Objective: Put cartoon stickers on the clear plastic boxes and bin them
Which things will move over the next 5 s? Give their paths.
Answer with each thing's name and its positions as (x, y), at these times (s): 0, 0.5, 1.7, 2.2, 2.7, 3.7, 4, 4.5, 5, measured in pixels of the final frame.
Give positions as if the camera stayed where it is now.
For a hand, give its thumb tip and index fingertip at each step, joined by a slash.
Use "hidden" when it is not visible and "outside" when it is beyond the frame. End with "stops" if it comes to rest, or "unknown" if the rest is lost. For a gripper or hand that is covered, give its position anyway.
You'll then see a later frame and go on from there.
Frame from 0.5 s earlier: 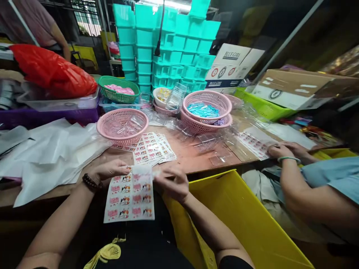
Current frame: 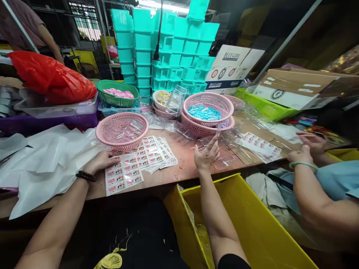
clear plastic box: (206, 143) (206, 148) (158, 161) (163, 164) (158, 166) (151, 161) (150, 162) (149, 163) hidden
small cartoon sticker: hidden hidden (174, 156) (179, 156) (174, 155) (170, 154) (169, 161) (148, 156) (148, 156)
left hand: (123, 161)/(118, 162) (139, 164)/(139, 159) (147, 151)/(154, 155) (143, 152)/(150, 157) (148, 155)/(153, 158) (143, 154)/(147, 156) (143, 157)/(145, 155) (137, 155)/(145, 154) unknown
right hand: (195, 146)/(212, 135) (213, 150)/(228, 141) (165, 160)/(176, 151) (168, 161)/(180, 151) (163, 162)/(175, 150) (164, 166)/(172, 149) (169, 163)/(170, 158) (144, 153)/(151, 157) (144, 153)/(151, 157)

